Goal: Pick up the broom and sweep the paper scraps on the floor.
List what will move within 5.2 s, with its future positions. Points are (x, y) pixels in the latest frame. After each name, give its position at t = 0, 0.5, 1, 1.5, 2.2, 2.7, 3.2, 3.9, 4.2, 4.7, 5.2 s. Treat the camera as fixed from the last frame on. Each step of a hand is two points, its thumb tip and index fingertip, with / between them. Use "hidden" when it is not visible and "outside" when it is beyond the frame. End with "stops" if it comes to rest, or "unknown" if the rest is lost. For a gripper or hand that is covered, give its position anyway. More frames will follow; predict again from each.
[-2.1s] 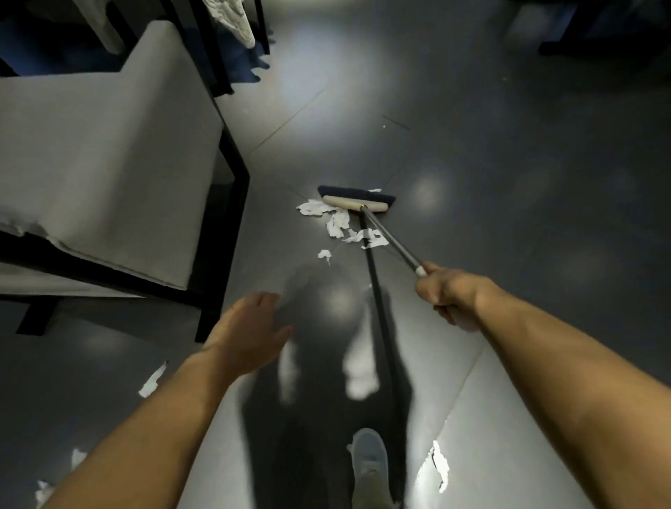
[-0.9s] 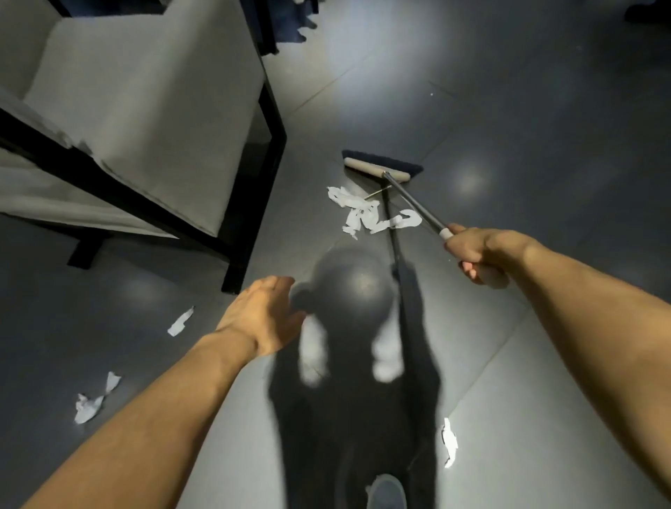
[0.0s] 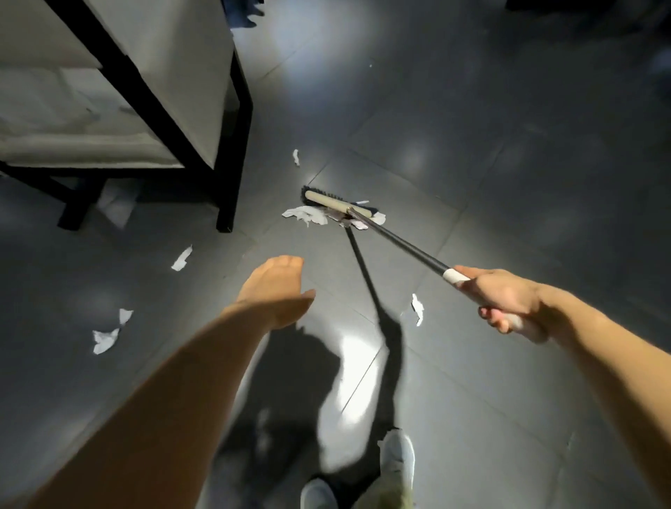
broom with metal handle: (398, 241) (384, 189) (347, 150) (383, 208) (515, 328) (540, 380) outside outside outside hidden hidden
torn white paper scrap: (303, 214) (307, 210) (307, 210) (307, 210) (342, 280) (271, 325) (271, 325) (271, 325) (271, 325) hidden hidden
crumpled white paper scrap: (331, 177) (336, 206) (336, 206) (336, 206) (381, 275) (305, 330) (305, 330) (305, 330) (305, 330) hidden hidden
curled white paper scrap: (373, 219) (368, 219) (368, 219) (368, 219) (441, 300) (495, 388) (495, 388) hidden hidden hidden hidden
narrow white paper strip: (417, 309) (417, 309) (417, 309) (417, 309) (417, 309) (417, 309) (417, 309) outside outside outside hidden
left hand: (315, 283)/(302, 252) (316, 254)/(298, 226) (312, 242)/(291, 230) (332, 272)/(307, 252) (464, 416)/(425, 370) outside/(402, 468) outside outside outside unknown
right hand: (458, 278)/(441, 271) (423, 238)/(413, 219) (375, 178)/(366, 181) (440, 251)/(420, 230) (616, 392)/(572, 359) (591, 437)/(562, 423) outside outside outside unknown

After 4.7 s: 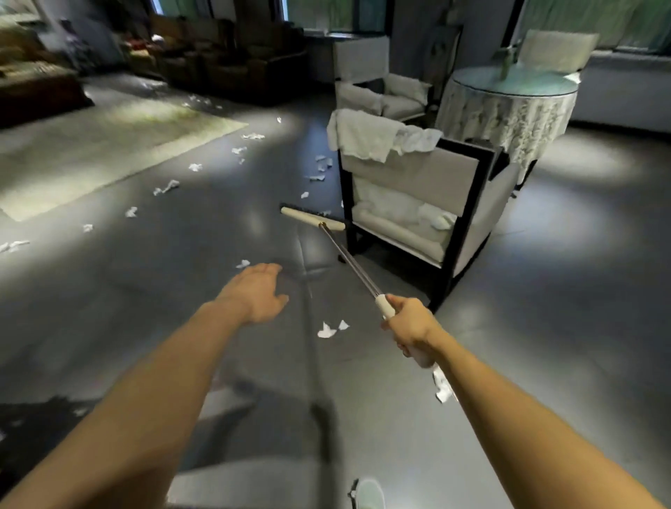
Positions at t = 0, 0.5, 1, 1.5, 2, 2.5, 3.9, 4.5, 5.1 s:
broom with metal handle: (351, 260) (288, 150) (271, 108) (289, 83) (278, 68) (286, 58) (351, 40) (389, 40) (426, 52)
left hand: (287, 293)/(277, 260) (245, 176)/(233, 164) (229, 109)/(222, 100) (253, 79)/(251, 73) (254, 64)/(253, 60) (265, 56)/(265, 53) (337, 37)/(340, 36) (380, 36)/(385, 37) (424, 41)/(430, 41)
right hand: (387, 320)/(381, 292) (315, 185)/(309, 179) (284, 128)/(281, 128) (295, 97)/(293, 97) (283, 79)/(281, 77) (288, 67)/(288, 69) (346, 45)/(347, 46) (382, 46)/(382, 46) (419, 54)/(419, 56)

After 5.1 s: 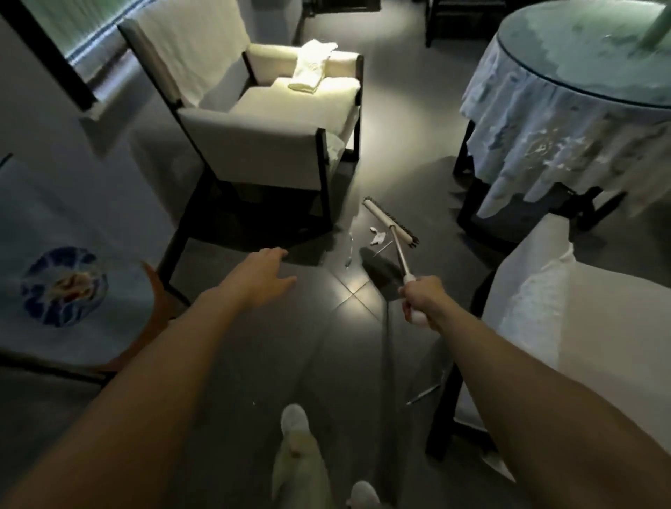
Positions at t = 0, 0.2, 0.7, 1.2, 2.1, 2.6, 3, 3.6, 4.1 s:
broom with metal handle: (399, 252) (391, 216) (390, 200) (364, 250) (352, 409) (372, 457) (303, 495) (317, 393) (342, 361)
green and clear toothbrush: (349, 251) (349, 251) (349, 251) (349, 251) (336, 334) (326, 334) stops
green and clear toothbrush: (425, 394) (425, 394) (425, 394) (425, 394) (425, 394) (425, 394) (388, 398) (350, 392) (350, 392)
left hand: (297, 276)/(285, 245) (301, 218)/(296, 194) (325, 205)/(322, 190) (299, 255)/(298, 239) (290, 421)/(287, 392) (261, 463)/(267, 423) (221, 497)/(231, 456) (211, 458)/(216, 423) (264, 451)/(254, 419)
right hand: (402, 292)/(402, 289) (394, 249)/(392, 248) (390, 222)/(386, 226) (373, 283)/(374, 278) (369, 480)/(373, 462) outside outside (327, 455)/(327, 440) (357, 394)/(356, 389)

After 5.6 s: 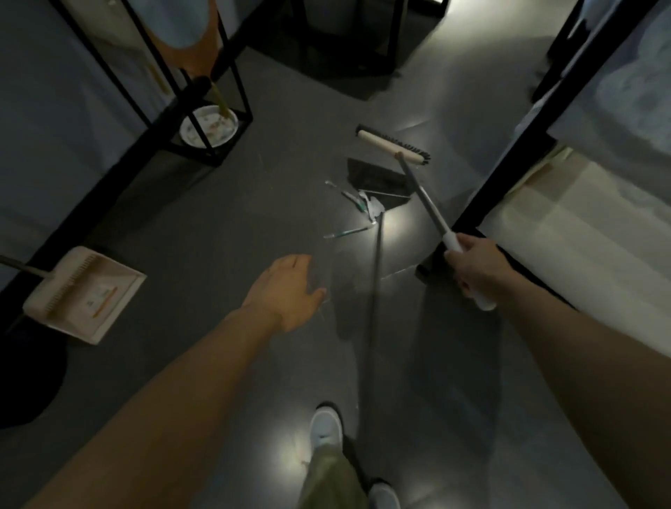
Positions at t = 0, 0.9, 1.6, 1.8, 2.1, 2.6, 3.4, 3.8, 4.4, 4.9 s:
broom with metal handle: (425, 196) (432, 313) (413, 276) (403, 285) (415, 330) outside (470, 420) (489, 442) outside outside
green and clear toothbrush: (349, 196) (349, 196) (349, 196) (349, 196) (364, 323) (386, 383) (422, 479) (422, 479) outside outside
green and clear toothbrush: (349, 232) (359, 247) (375, 282) (375, 282) (381, 311) (402, 355) (434, 420) stops
thin wooden stick: (386, 194) (439, 260) (405, 270) (397, 273) (412, 315) outside (491, 485) (492, 452) outside outside
twisted white tissue scrap: (373, 207) (373, 207) (373, 207) (373, 207) (373, 207) (373, 207) (373, 207) (407, 280) outside outside
left hand: (326, 285)/(308, 249) (390, 381)/(358, 342) (360, 434)/(326, 398) (356, 447)/(323, 410) (361, 497)/(326, 455) outside outside outside outside outside
right hand: (447, 253)/(444, 240) (474, 395)/(466, 360) (441, 311)/(447, 321) (427, 323)/(443, 344) (447, 369)/(463, 403) outside (521, 466)/(506, 436) (538, 484)/(522, 472) outside outside

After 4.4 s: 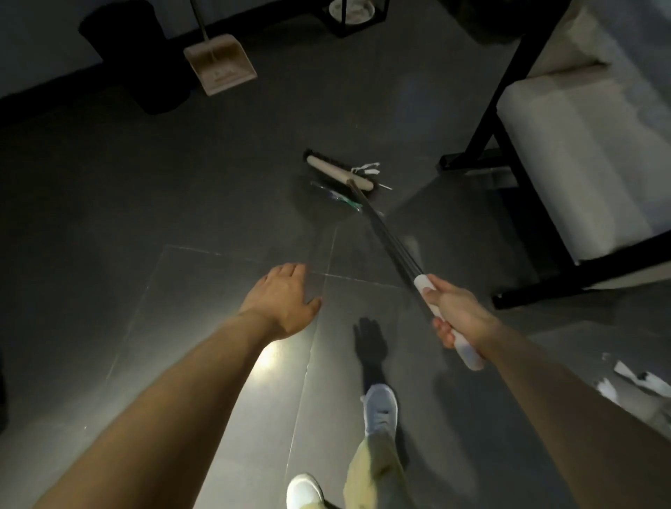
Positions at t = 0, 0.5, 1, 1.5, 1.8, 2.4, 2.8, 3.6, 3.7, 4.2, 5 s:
broom with metal handle: (385, 231) (450, 180) (421, 243) (427, 439) (439, 499) (463, 451) (425, 446) outside outside outside outside
green and clear toothbrush: (338, 195) (346, 189) (364, 213) (323, 321) (302, 377) stops
green and clear toothbrush: (386, 148) (386, 148) (386, 148) (386, 148) (386, 148) (386, 148) (386, 148) (379, 397) (407, 433) outside outside
thin wooden stick: (382, 186) (347, 413) (347, 413) (347, 413) (347, 413) (347, 413) (347, 413) outside outside outside outside
twisted white tissue scrap: (367, 169) (372, 164) (346, 203) (297, 339) (289, 353) stops
left hand: (324, 293)/(306, 258) (326, 286)/(302, 260) (359, 332)/(330, 304) outside/(361, 490) outside outside outside outside outside outside outside
right hand: (425, 285)/(423, 272) (477, 212)/(477, 208) (458, 293)/(456, 272) outside/(472, 469) outside (541, 485)/(510, 440) (488, 467)/(463, 437) outside outside outside outside

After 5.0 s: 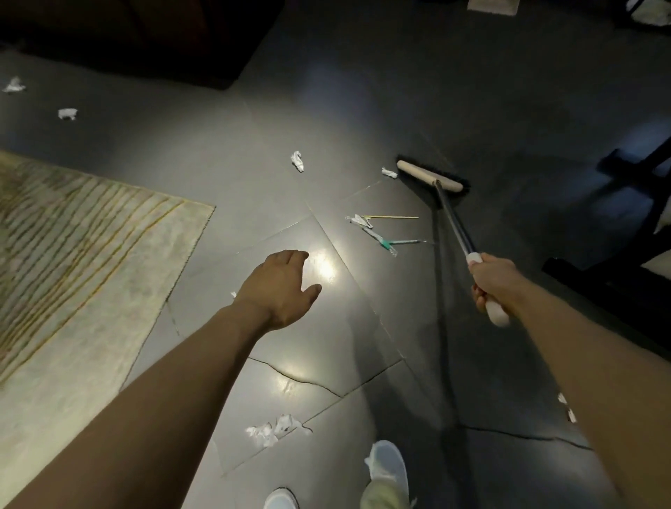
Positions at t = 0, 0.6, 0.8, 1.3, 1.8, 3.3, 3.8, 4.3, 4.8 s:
broom with metal handle: (455, 220) (465, 312) (469, 386) (457, 272) (379, 183) (542, 329) (478, 301) (605, 498) outside
green and clear toothbrush: (377, 237) (388, 249) (377, 252) (359, 256) stops
green and clear toothbrush: (407, 241) (419, 249) (430, 274) (395, 268) stops
twisted white tissue scrap: (361, 220) (372, 235) (350, 247) (324, 261) stops
small crumpled white paper wad: (297, 161) (297, 161) (297, 161) (297, 161) (306, 166) (307, 318) stops
left hand: (320, 280)/(306, 245) (385, 356)/(361, 311) (417, 423)/(388, 368) (407, 362)/(374, 321) (346, 320)/(316, 296) outside outside/(411, 502) outside outside
right hand: (474, 267)/(467, 262) (505, 393)/(504, 357) (525, 502)/(512, 451) (510, 348)/(499, 319) (407, 208)/(398, 208) (605, 378)/(573, 353) (522, 336)/(507, 327) outside outside

